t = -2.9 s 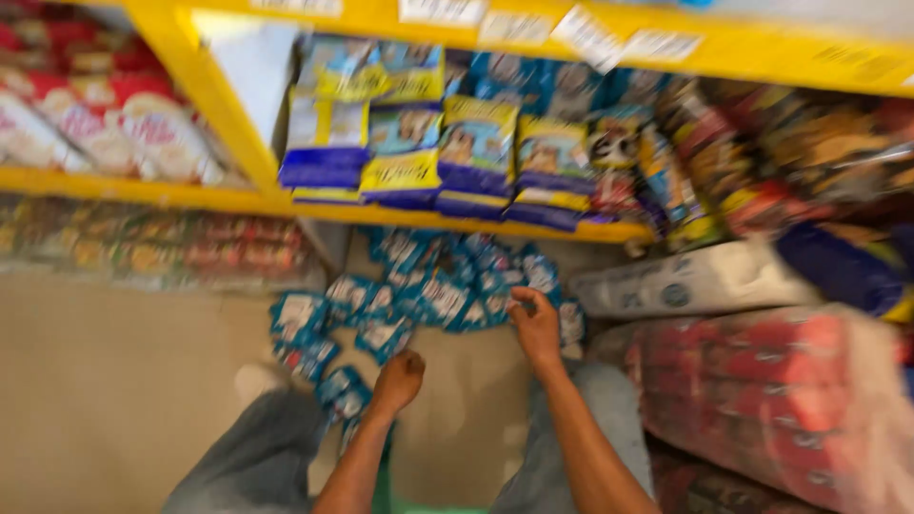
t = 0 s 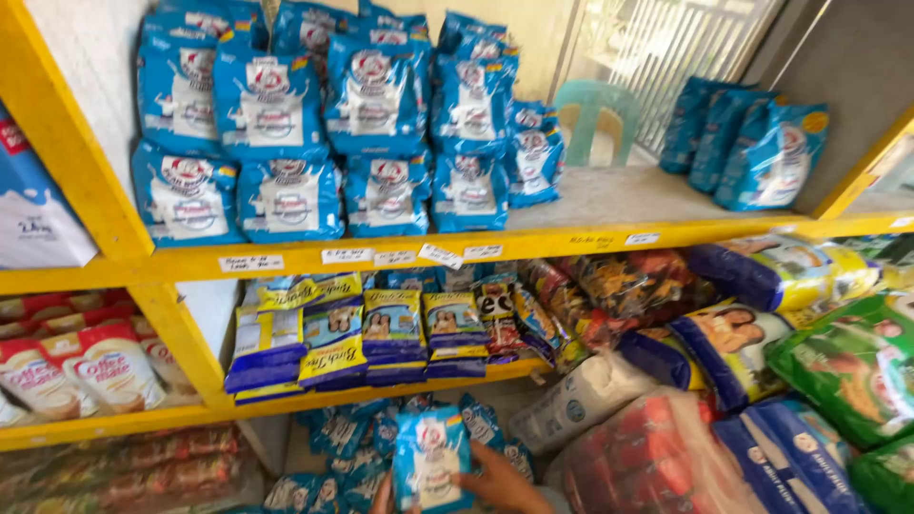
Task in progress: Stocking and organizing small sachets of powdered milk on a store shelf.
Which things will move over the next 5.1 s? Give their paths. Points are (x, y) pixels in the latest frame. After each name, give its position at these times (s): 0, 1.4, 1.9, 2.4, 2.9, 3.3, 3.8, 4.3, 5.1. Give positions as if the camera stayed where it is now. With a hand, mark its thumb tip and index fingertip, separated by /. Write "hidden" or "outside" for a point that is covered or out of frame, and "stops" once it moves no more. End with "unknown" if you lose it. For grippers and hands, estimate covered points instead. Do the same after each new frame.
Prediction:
blue Bear Brand milk sachet: (431, 460) (528, 56) (524, 49) (528, 64) (528, 64) hidden hidden hidden hidden
left hand: (423, 485)/(409, 445) (534, 92)/(517, 91) (517, 84)/(515, 92) (514, 89)/(520, 92) (510, 299)/(517, 300) outside outside outside outside
right hand: (455, 472)/(453, 445) (547, 84)/(561, 57) (519, 86)/(507, 44) (523, 97)/(518, 81) (513, 260)/(512, 230) (451, 494)/(448, 473) outside outside outside

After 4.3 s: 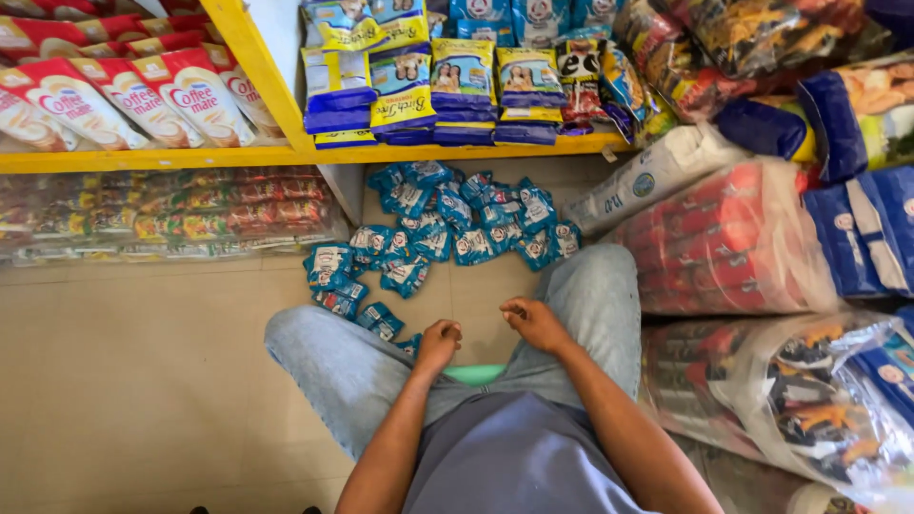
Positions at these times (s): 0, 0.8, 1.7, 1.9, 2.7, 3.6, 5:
blue Bear Brand milk sachet: (566, 238) (566, 238) (566, 238) (566, 238) (599, 188) (487, 210) outside
left hand: (459, 329)/(463, 329) (465, 319)/(468, 319) (513, 271)/(517, 271) (522, 278)/(525, 279) (472, 297)/(474, 301) (471, 276)/(464, 264) outside
right hand: (505, 316)/(502, 309) (503, 312)/(500, 306) (521, 248)/(517, 245) (532, 247)/(530, 248) (563, 221)/(562, 229) (493, 263)/(504, 251) outside

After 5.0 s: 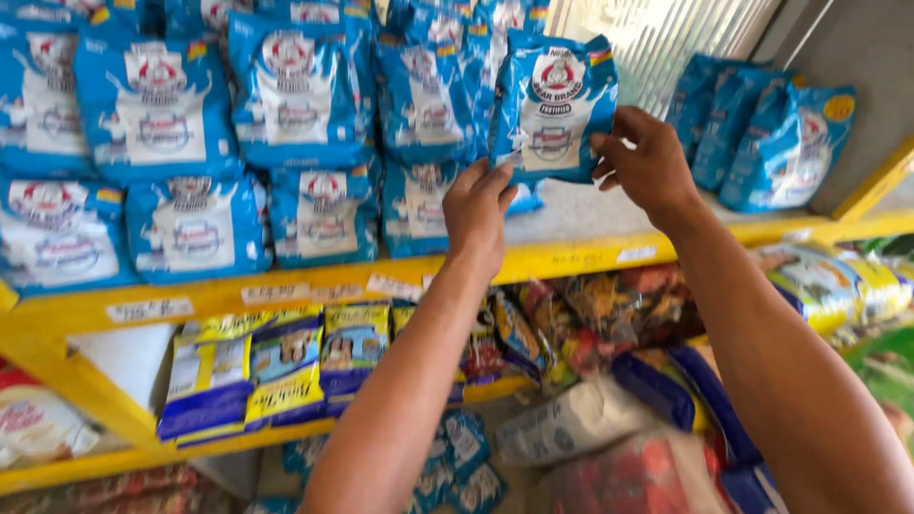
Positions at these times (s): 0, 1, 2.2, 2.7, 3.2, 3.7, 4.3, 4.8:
blue Bear Brand milk sachet: (554, 111) (481, 87) hidden hidden hidden hidden hidden hidden
blue Bear Brand milk sachet: (278, 487) (278, 487) (278, 487) (278, 487) (278, 487) (297, 486) outside outside
left hand: (508, 166)/(502, 155) (479, 115)/(472, 118) outside outside outside unknown
right hand: (593, 140)/(590, 126) (472, 89)/(481, 37) outside/(423, 504) outside outside (308, 506)/(313, 509) outside outside

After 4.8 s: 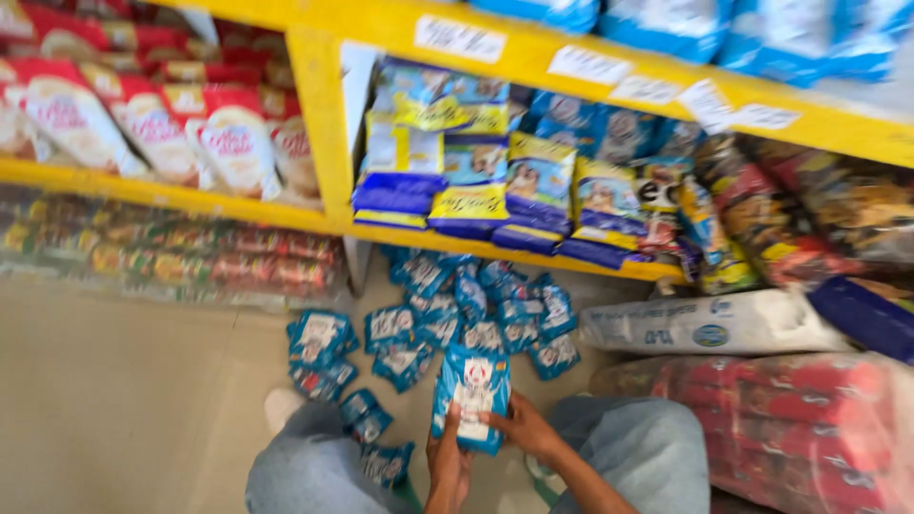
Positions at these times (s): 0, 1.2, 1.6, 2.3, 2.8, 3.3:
blue Bear Brand milk sachet: (473, 397) (773, 33) (765, 35) (789, 29) stops
left hand: (453, 403)/(457, 395) (838, 69)/(822, 69) (835, 94)/(791, 78) (642, 197)/(646, 196) (450, 371)/(470, 376) (462, 390)/(470, 390)
right hand: (481, 405)/(485, 385) (882, 30)/(893, 8) (871, 42)/outside (695, 216)/(705, 195) (511, 367)/(511, 358) (499, 400)/(494, 395)

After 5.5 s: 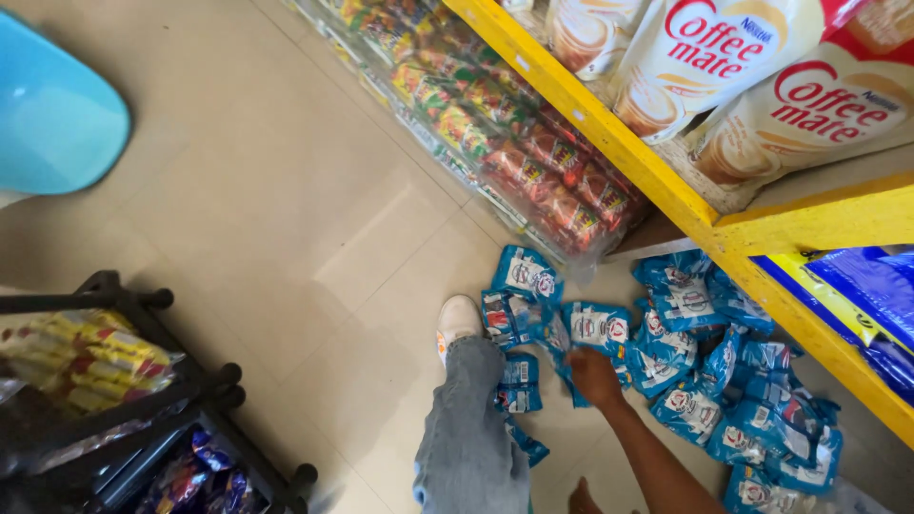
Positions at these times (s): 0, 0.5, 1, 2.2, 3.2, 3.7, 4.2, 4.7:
blue Bear Brand milk sachet: (560, 343) (652, 471) outside hidden hidden hidden hidden hidden

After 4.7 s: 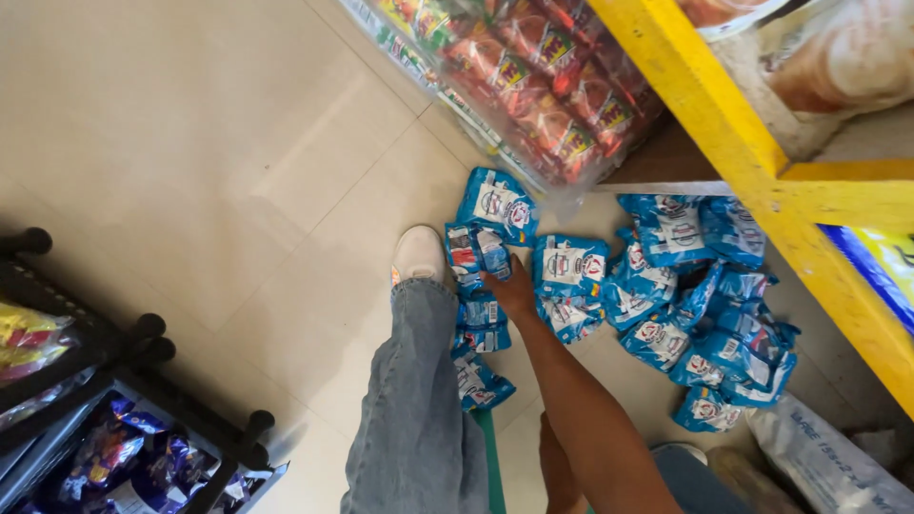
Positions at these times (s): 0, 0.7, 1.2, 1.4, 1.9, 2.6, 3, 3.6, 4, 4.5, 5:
blue Bear Brand milk sachet: (477, 254) (583, 358) (661, 414) (674, 427) (696, 459) outside outside outside outside hidden hidden
left hand: (593, 422)/(563, 405) (580, 396)/(535, 375) (636, 420)/(622, 395) (643, 427)/(630, 401) (658, 452)/(649, 424) outside/(648, 468) outside/(658, 501) outside outside unknown
right hand: (481, 275)/(513, 255) (577, 384)/(594, 354) (673, 424)/(665, 396) (677, 436)/(661, 405) (687, 460)/(674, 433) (695, 509)/(672, 461) (698, 506)/(680, 463) outside outside unknown

